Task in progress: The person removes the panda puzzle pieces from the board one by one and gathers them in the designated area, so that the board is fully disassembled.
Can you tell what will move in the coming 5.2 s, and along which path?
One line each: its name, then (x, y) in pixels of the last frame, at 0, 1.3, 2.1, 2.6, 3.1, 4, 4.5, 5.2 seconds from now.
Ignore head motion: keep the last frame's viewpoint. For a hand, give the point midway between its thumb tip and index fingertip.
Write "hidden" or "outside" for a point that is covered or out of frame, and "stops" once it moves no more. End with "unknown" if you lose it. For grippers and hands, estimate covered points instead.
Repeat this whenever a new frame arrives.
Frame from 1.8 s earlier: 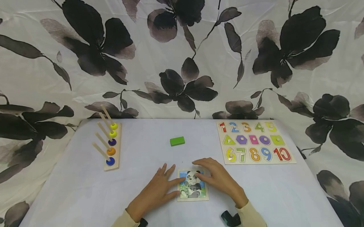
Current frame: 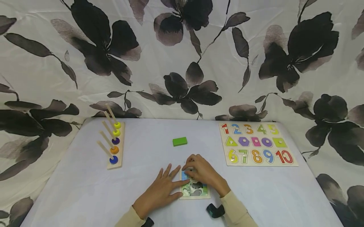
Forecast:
blue sky puzzle piece: (185, 174) (185, 174) (186, 173) (186, 173) (186, 174) (188, 172) (209, 169) (222, 174)
right hand: (179, 171) (180, 167) (181, 167) (181, 167) (179, 170) (185, 167) (206, 164) (218, 170)

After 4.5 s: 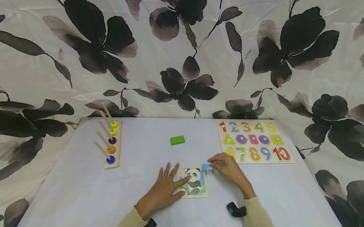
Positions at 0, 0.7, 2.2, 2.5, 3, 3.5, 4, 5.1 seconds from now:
blue sky puzzle piece: (206, 168) (219, 172) stops
right hand: (203, 163) (215, 169) (214, 169) (214, 169) (206, 164) (186, 166) (181, 170) (183, 169)

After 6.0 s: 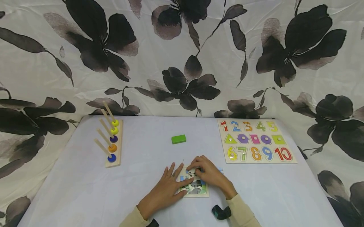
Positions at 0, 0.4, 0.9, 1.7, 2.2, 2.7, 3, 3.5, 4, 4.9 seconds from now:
panda face puzzle piece: (192, 172) (192, 172) (192, 172) (192, 170) (198, 166) (216, 165) (224, 166) (232, 170) stops
right hand: (186, 169) (186, 167) (186, 169) (188, 167) (195, 162) (212, 160) (220, 162) (227, 165) stops

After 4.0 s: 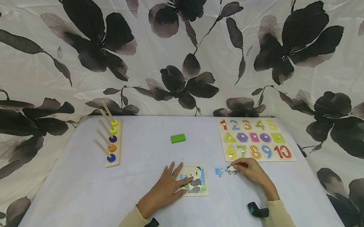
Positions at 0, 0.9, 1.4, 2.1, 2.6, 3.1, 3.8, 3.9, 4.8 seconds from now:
right hand: (226, 166) (225, 165) (226, 164) (209, 159) (194, 166) (192, 169) stops

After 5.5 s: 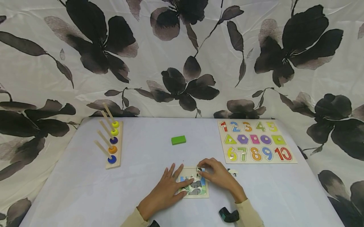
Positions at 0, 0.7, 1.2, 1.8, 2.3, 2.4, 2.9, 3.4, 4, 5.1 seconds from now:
panda ear and sky puzzle piece: (200, 172) (200, 172) (200, 171) (208, 166) (232, 166) (235, 166) (244, 170) (245, 172) (245, 172) hidden
right hand: (193, 170) (193, 172) (194, 169) (202, 164) (225, 164) (228, 165) (237, 169) (238, 170) (237, 170) (224, 161)

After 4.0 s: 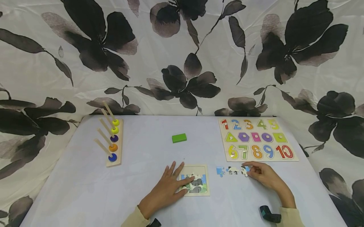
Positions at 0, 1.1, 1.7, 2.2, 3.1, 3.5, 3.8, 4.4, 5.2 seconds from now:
right hand: (238, 168) (224, 159) (189, 169) (184, 175) (184, 174) (182, 175) (181, 176) (180, 177) (182, 174)

